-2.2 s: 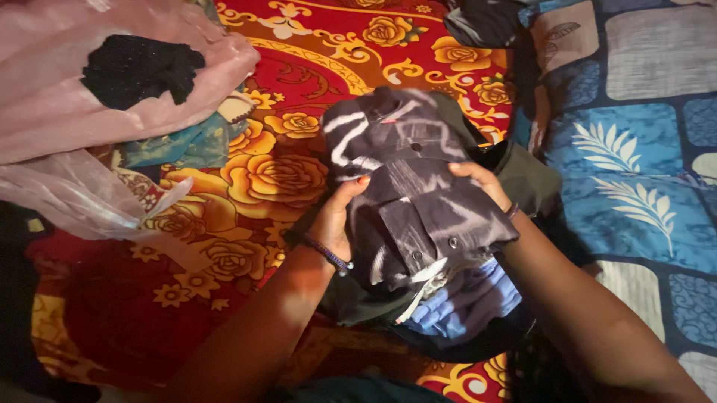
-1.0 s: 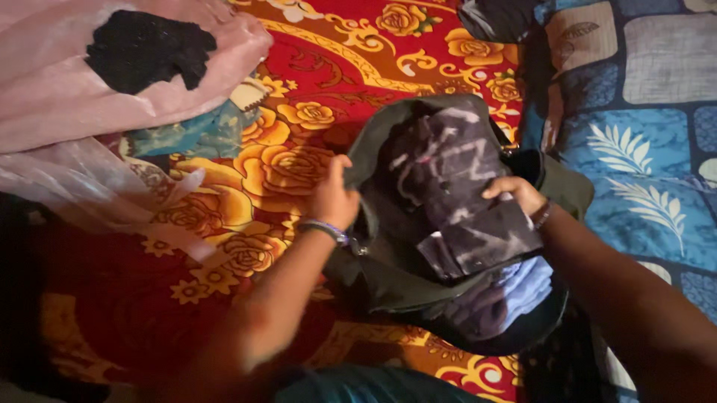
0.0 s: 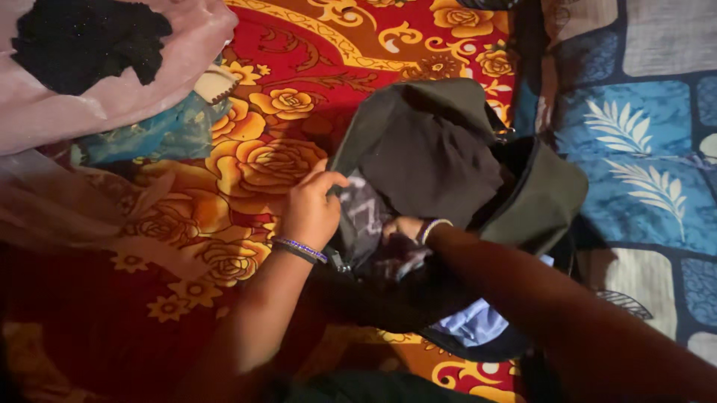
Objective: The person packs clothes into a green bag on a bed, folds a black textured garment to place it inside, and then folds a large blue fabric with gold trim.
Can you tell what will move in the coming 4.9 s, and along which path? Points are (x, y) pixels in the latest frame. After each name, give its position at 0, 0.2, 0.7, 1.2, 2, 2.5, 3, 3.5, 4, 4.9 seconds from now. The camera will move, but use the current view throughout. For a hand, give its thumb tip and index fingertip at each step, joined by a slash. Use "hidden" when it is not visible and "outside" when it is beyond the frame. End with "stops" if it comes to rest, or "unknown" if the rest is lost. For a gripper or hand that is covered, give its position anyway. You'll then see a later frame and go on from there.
dark patterned folded shirt: (375, 224) (400, 258) (397, 243) (365, 224) (358, 209) (368, 227) (372, 233) (387, 252) stops
olive green bag: (454, 207) (448, 210) (448, 210) (448, 210) (448, 210) (448, 210) (448, 210) (448, 210) (448, 210) (427, 215)
left hand: (331, 193)/(344, 180) (372, 208)/(370, 181) (402, 268)/(381, 248) (377, 281)/(339, 249) (355, 269)/(345, 249) (381, 292)/(350, 247) (383, 311)/(350, 268) (384, 316)/(361, 272) (384, 317)/(360, 279) (396, 134)/(360, 92)
right hand: (384, 241)/(380, 242) (383, 237)/(378, 240) (403, 236)/(394, 214) (387, 262)/(360, 243) (357, 242)/(337, 223) (377, 286)/(356, 264) (391, 291)/(369, 264) (408, 234)/(416, 186) (430, 216)/(446, 183) (546, 254)/(541, 262)

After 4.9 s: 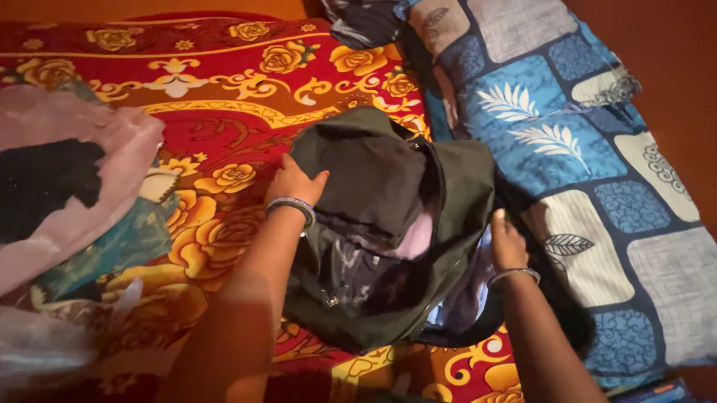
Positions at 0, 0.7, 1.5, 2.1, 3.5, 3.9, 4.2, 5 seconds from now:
olive green bag: (392, 229) (378, 233) (333, 184) (335, 181) (323, 188) (323, 201) stops
left hand: (325, 175)/(283, 157) (289, 138)/(280, 145) (302, 159)/(246, 136) (407, 302)/(409, 281) (437, 189)/(438, 175) (402, 165)/(402, 145) stops
right hand: (494, 214)/(500, 223) (476, 196)/(485, 208) (448, 208)/(456, 205) (419, 267)/(420, 251) (416, 115)/(413, 118) (408, 129)/(409, 131) (411, 130)/(413, 137) (418, 126)/(422, 122)

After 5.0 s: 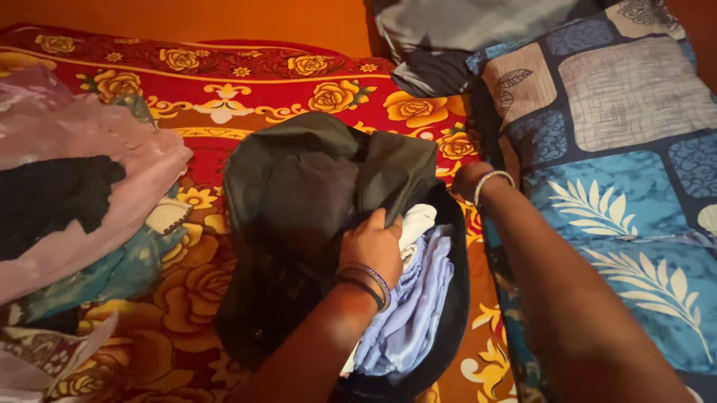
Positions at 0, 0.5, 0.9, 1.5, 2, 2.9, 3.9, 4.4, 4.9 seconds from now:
olive green bag: (336, 246) (343, 241) (333, 246) (336, 239) (326, 215) (328, 228) (332, 223) (330, 222) (341, 238)
left hand: (393, 240)/(397, 218) (460, 241)/(464, 222) (469, 245)/(433, 222) (475, 248)/(466, 229) (480, 180)/(479, 162) (452, 198)/(446, 160) (478, 206)/(475, 186) (476, 202)/(476, 187) (447, 316)/(451, 233)
right hand: (453, 192)/(460, 188) (455, 194)/(457, 189) (461, 201)/(457, 199) (473, 214)/(469, 207) (460, 205)/(461, 204) (458, 214)/(461, 216) (462, 221)/(460, 213) (464, 225)/(464, 214) (467, 217)/(473, 217)

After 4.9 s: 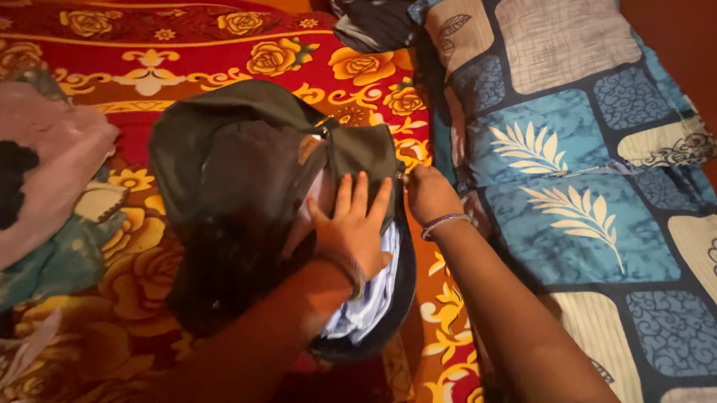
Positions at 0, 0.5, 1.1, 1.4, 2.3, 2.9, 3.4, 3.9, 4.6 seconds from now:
olive green bag: (280, 207) (292, 214) (327, 209) (332, 204) (321, 201) stops
left hand: (387, 271)/(387, 193) (320, 279)/(301, 279) (411, 266)/(393, 266) (390, 300)/(361, 266) outside outside outside outside (19, 369)/(19, 354)
right hand: (409, 178)/(416, 177) (404, 273)/(409, 273) (456, 233)/(463, 231) (454, 234)/(459, 233) outside outside outside outside/(169, 395) outside/(176, 372)

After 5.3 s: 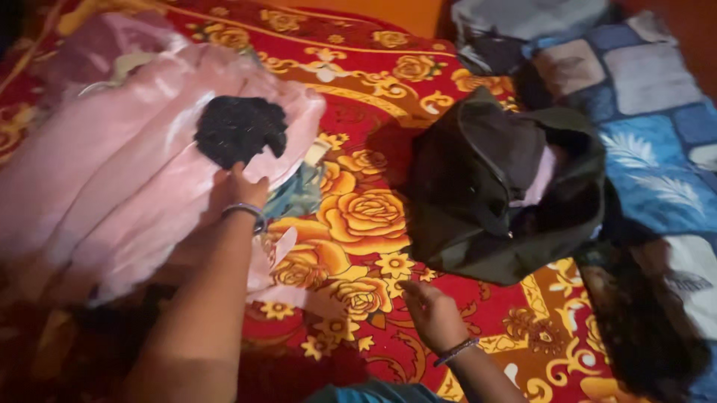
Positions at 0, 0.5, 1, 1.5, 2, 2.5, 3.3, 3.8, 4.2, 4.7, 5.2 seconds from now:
black textured garment: (241, 131) (241, 133) (238, 125) (409, 323) (460, 328) (488, 336) (493, 337) (508, 331) (503, 313) (479, 299) (478, 290)
left hand: (264, 185)/(240, 169) (267, 175)/(248, 167) (286, 144)/(286, 145) (458, 286)/(459, 281) (475, 337)/(451, 274) (422, 288)/(428, 268) (477, 324)/(465, 292) (365, 279)/(367, 262) (356, 242)/(346, 211) (448, 300)/(426, 257) (386, 229)/(384, 211)
right hand: (406, 297)/(404, 284) (412, 322)/(412, 310) (414, 313)/(416, 300) (435, 333)/(461, 278) (476, 299)/(468, 287) (517, 298)/(508, 282) (516, 294)/(513, 284) (628, 276)/(623, 267) (621, 266)/(611, 250) (563, 251)/(555, 224) (617, 276)/(607, 253)

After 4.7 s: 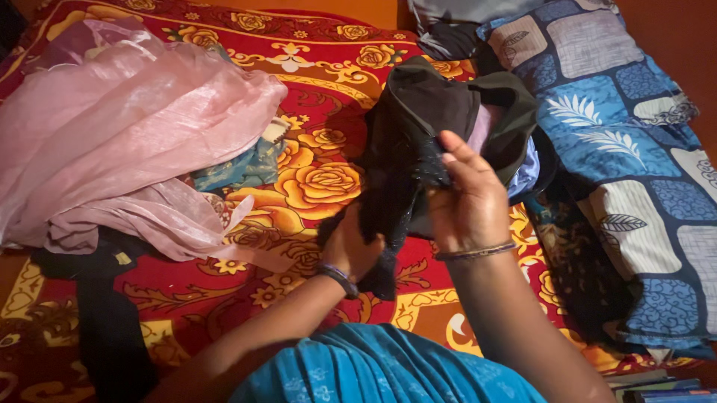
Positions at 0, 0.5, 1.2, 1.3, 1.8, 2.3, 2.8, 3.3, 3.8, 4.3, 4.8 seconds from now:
black textured garment: (387, 213) (394, 211) (395, 236) (400, 232) (416, 213) (399, 212) (402, 207) (400, 222) (398, 228) stops
left hand: (381, 232)/(362, 197) (316, 167)/(313, 152) (400, 226)/(394, 193) (381, 223)/(380, 196) (345, 171)/(352, 156) (354, 147)/(356, 150) (343, 146)/(347, 149) (338, 154)/(347, 152) (331, 172)/(347, 163) (399, 173)/(404, 167) (400, 173)/(406, 169)
right hand: (446, 159)/(441, 138) (525, 196)/(517, 177) (437, 209)/(424, 188) (449, 200)/(432, 176) (504, 176)/(501, 163) (489, 182)/(481, 181) (498, 173)/(490, 173) (500, 182)/(485, 191) (505, 197)/(481, 196) (421, 157)/(416, 174) (412, 184)/(414, 168)

